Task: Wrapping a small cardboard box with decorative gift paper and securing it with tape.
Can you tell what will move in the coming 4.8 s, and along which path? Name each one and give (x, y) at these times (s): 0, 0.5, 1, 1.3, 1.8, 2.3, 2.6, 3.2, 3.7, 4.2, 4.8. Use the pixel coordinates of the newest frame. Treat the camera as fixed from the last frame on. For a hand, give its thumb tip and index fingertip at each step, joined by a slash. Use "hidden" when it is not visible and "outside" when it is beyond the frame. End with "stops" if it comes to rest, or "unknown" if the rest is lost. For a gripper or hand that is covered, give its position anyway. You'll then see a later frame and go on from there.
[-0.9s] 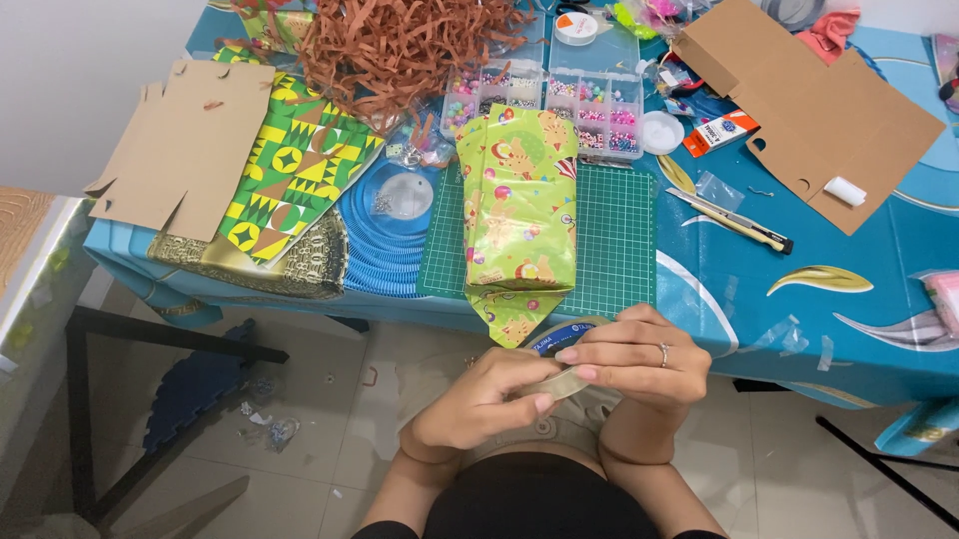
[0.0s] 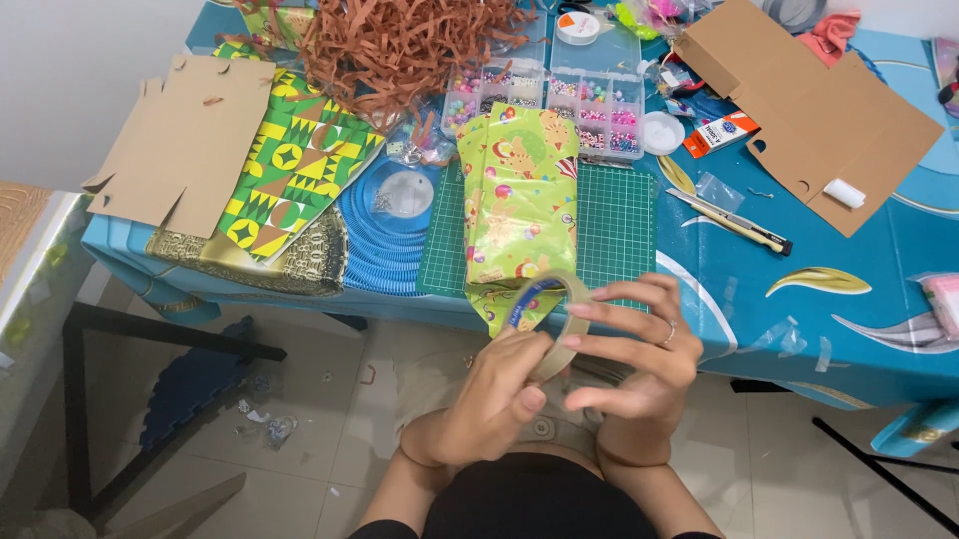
roll of clear tape with blue core: (544, 326) (521, 311) (508, 298) (504, 297) (509, 303) (516, 305) (537, 320) (554, 340) (571, 353) (574, 360) (462, 303)
left hand: (534, 394)/(547, 386) (520, 382)/(532, 373) (524, 387)/(535, 358) (519, 389)/(525, 357) (516, 403)/(520, 369) (527, 356)/(524, 363) (522, 351)/(542, 378) (536, 407)/(557, 400) (532, 416)/(567, 419) (531, 429)/(561, 426) (460, 377)/(475, 375)
right hand: (562, 406)/(567, 343) (577, 323)/(568, 316) (548, 324)/(550, 325) (548, 323)/(548, 323) (568, 331)/(566, 324) (559, 332)/(611, 316) (571, 342)/(629, 309) (601, 393)/(650, 375) (624, 421)/(671, 392) (621, 422)/(656, 403) (602, 390)/(583, 399)

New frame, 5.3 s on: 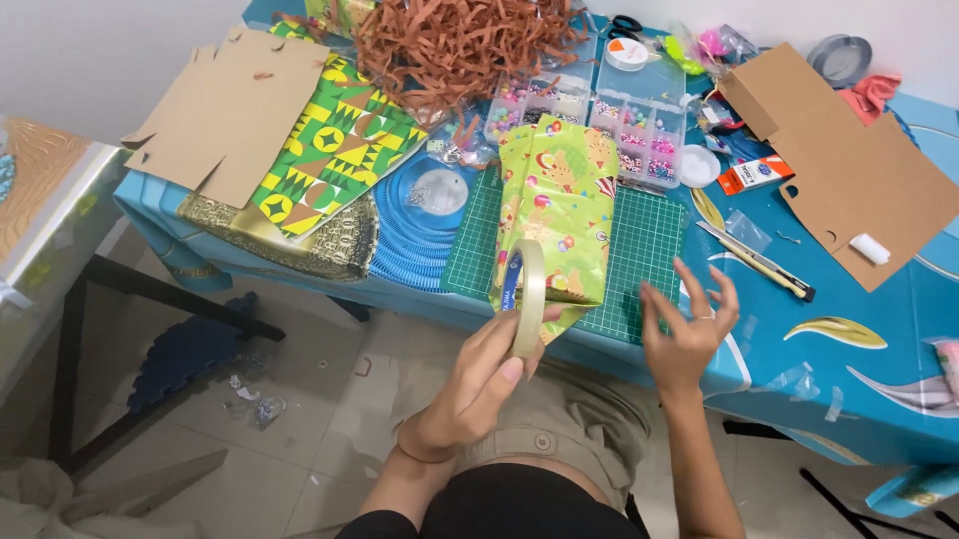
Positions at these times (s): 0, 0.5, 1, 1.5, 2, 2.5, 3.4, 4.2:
roll of clear tape with blue core: (523, 299) (568, 337) (579, 348) (581, 357) (574, 359) (574, 342) (557, 324) (578, 343)
left hand: (519, 354)/(561, 312) (561, 384)/(599, 337) (568, 388)/(588, 401) (571, 404)/(593, 410) (565, 411)/(582, 417) (562, 397)/(608, 370) (576, 388)/(587, 342) (582, 414)/(602, 373)
right hand: (642, 288)/(646, 284) (623, 351)/(629, 316) (647, 316)/(635, 301) (649, 324)/(635, 313) (645, 329)/(630, 320) (635, 405)/(634, 391) (609, 376)/(606, 371) (599, 415)/(619, 377)

